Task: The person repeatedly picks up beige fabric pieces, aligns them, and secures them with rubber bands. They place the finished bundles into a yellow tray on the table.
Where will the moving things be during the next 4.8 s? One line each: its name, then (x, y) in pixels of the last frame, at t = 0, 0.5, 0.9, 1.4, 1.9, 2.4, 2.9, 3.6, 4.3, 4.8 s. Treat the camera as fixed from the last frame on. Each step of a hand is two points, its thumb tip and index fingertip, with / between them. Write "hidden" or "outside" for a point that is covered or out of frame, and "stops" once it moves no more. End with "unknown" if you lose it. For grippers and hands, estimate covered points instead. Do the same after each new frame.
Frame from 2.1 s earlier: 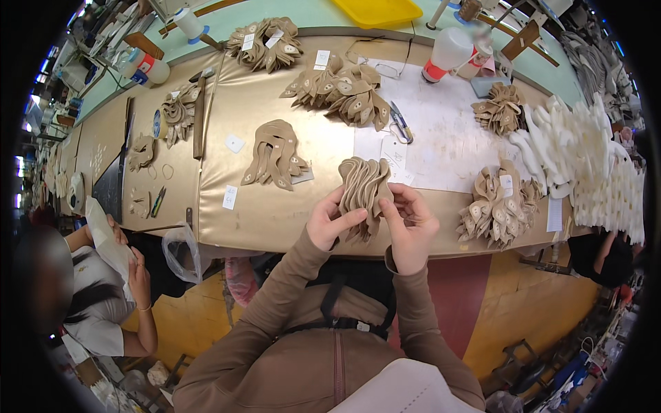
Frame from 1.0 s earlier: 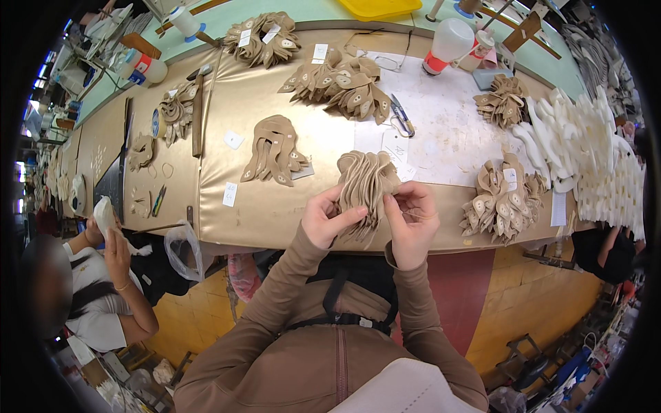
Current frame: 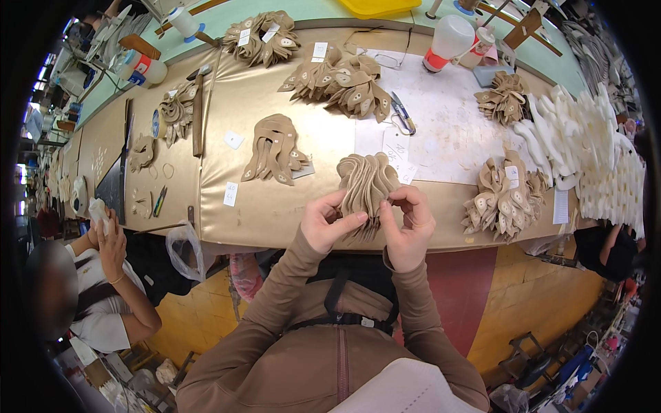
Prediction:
right hand: (380, 204)/(386, 193) (383, 203)/(387, 194) (375, 213)/(384, 193) (385, 207)/(391, 191) (386, 206)/(389, 191) (373, 215)/(382, 196) (382, 211)/(385, 194) stops

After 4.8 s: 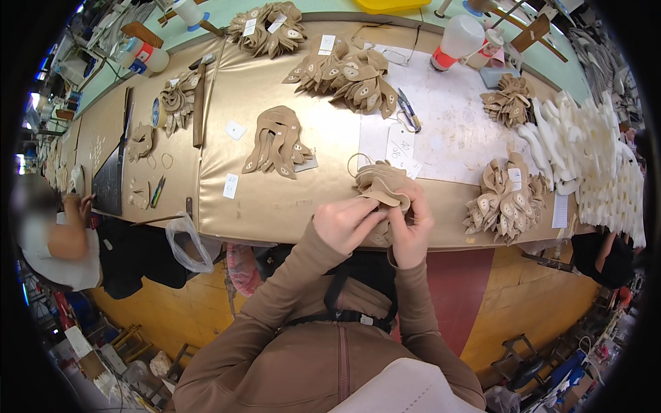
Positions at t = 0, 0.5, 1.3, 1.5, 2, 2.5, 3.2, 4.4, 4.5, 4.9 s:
bundle of beige fabric pieces: (382, 190) (381, 201) (334, 208) (345, 199) (355, 204) (359, 210) (354, 203) (367, 221) (368, 218) (370, 217)
small white paper tag: (414, 168) (414, 168) (414, 168) (411, 179) (361, 209) (357, 216) (355, 203) hidden hidden hidden
thin rubber band: hidden hidden hidden hidden hidden (407, 228) hidden (376, 197) (372, 198) (386, 209)
left hand: (377, 216)/(381, 198) (395, 252)/(366, 163) (325, 221)/(359, 199) (337, 207)/(358, 199) (358, 215)/(371, 199) (356, 225)/(372, 205) (359, 217)/(369, 199) (363, 236)/(359, 226) (355, 244)/(348, 232) (365, 206)/(371, 190)
right hand: (388, 205)/(396, 185) (385, 231)/(406, 198) (420, 176)/(429, 160) (415, 180)/(421, 166) (370, 211)/(369, 193) (396, 212)/(403, 173) (430, 318)/(414, 302) (362, 231)/(366, 182) (357, 228)/(359, 190) (393, 201)/(405, 200)

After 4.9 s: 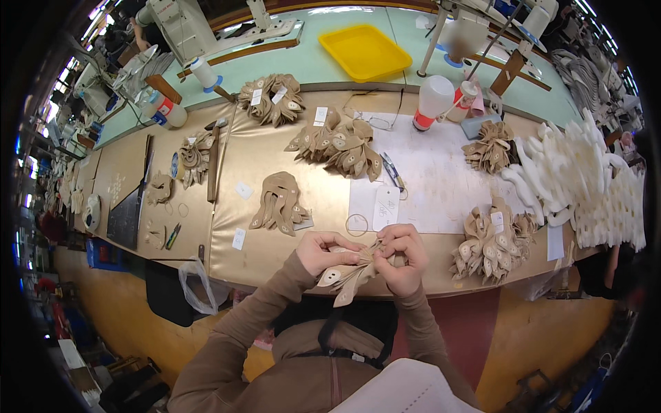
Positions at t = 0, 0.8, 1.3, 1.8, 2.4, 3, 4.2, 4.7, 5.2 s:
bundle of beige fabric pieces: (357, 267) (360, 54) (360, 54) (360, 54) (360, 54) (360, 54) hidden hidden hidden
bundle of beige fabric pieces: (350, 147) (350, 147) (366, 158) (351, 234) (346, 229) (349, 235) (361, 248) (356, 246) (337, 256)
left hand: (352, 258)/(358, 245) (341, 57)/(333, 59) (364, 173)/(352, 149) (339, 262)/(347, 240) (354, 256)/(370, 222) (358, 251)/(361, 211) (368, 255)/(371, 238) (363, 263)/(349, 220) (327, 259)/(318, 238)
right hand: (375, 253)/(384, 252) (391, 231)/(394, 221) (393, 229)/(392, 225) (388, 243)/(388, 235) (358, 250)/(364, 249) (375, 254)/(371, 261) (388, 251)/(385, 248) (372, 253)/(376, 246) (383, 238)/(385, 235)

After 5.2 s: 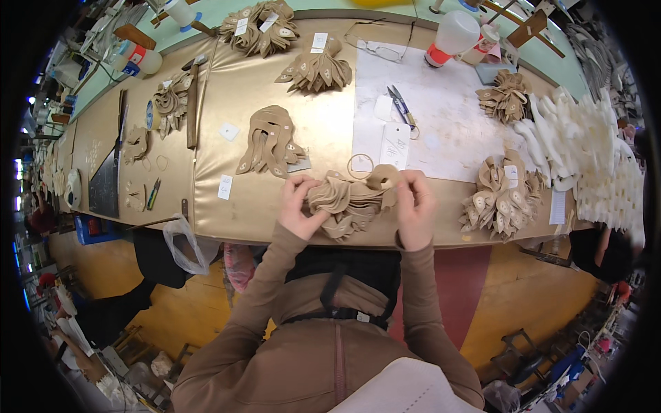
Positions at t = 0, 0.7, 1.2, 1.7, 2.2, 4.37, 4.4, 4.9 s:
bundle of beige fabric pieces: (341, 203) (333, 207) (326, 205) (333, 206) (328, 208) (270, 215) (275, 209) (288, 220)
beige fabric piece: (383, 181) (407, 237) (409, 203) (399, 196) stops
left hand: (326, 205)/(316, 180) (319, 215)/(310, 194) (308, 218)/(300, 197) (326, 232)/(311, 203) (327, 232)/(309, 213) (265, 229)/(253, 214) (271, 225)/(259, 211) (274, 225)/(266, 211)
right hand: (394, 182)/(394, 179) (425, 230)/(421, 220) (426, 181)/(427, 176) (384, 211)/(387, 201) (334, 219)/(337, 209) (328, 201)/(325, 195) (331, 201)/(327, 194) (348, 211)/(346, 200)

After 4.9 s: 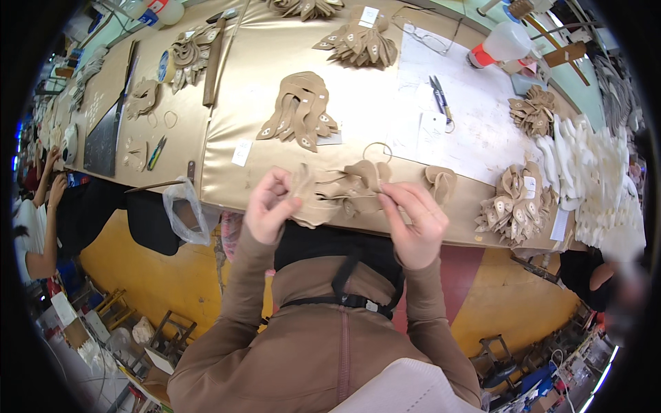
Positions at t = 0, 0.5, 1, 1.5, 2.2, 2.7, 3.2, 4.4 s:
bundle of beige fabric pieces: (313, 196) (294, 177) (340, 195) (351, 185) (319, 183) (313, 180) (339, 185) (292, 171)
beige fabric piece: (366, 182) (437, 256) (441, 194) (441, 194) (441, 194) hidden hidden hidden
beige fabric piece: hidden hidden hidden hidden (403, 222) (434, 196) (444, 187) hidden
left hand: (297, 200)/(289, 184) (266, 186)/(263, 170) (326, 206)/(314, 190) (349, 219)/(340, 206) (299, 183)/(290, 172) (298, 183)/(289, 173) (334, 201)/(320, 191) (268, 179)/(264, 166)
right hand: (384, 196)/(385, 185) (453, 252)/(451, 236) (458, 175)/(460, 161) (361, 201)/(364, 196) (418, 243)/(420, 237) (455, 185)/(452, 177) (379, 206)/(378, 194) (453, 215)/(447, 206)

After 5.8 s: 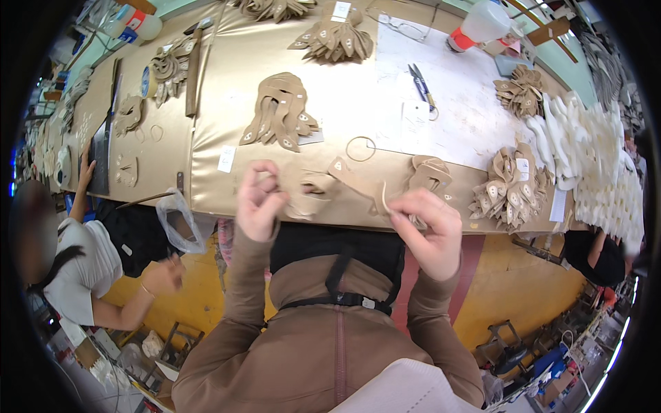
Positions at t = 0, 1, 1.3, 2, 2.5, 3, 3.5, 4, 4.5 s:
bundle of beige fabric pieces: (302, 190) (338, 187) (341, 184) (308, 182) (301, 181) (334, 181) (339, 183) (308, 183) (326, 184)
beige fabric piece: hidden hidden hidden (396, 207) (426, 191) hidden hidden hidden hidden
beige fabric piece: hidden hidden hidden hidden hidden hidden hidden (366, 209) (431, 194)
left hand: (282, 196)/(275, 168) (333, 210)/(324, 181) (340, 214)/(332, 183) (280, 189)/(275, 165) (281, 187)/(279, 167) (330, 206)/(325, 182) (333, 204)/(326, 182) (286, 185)/(278, 165) (311, 196)/(306, 154)
right hand: (396, 217)/(391, 203) (358, 209)/(360, 188) (348, 205)/(355, 181) (413, 230)/(406, 218) (448, 186)/(445, 176) (350, 203)/(354, 183) (346, 199)/(352, 177) (400, 240)/(388, 228) (450, 182)/(446, 170)

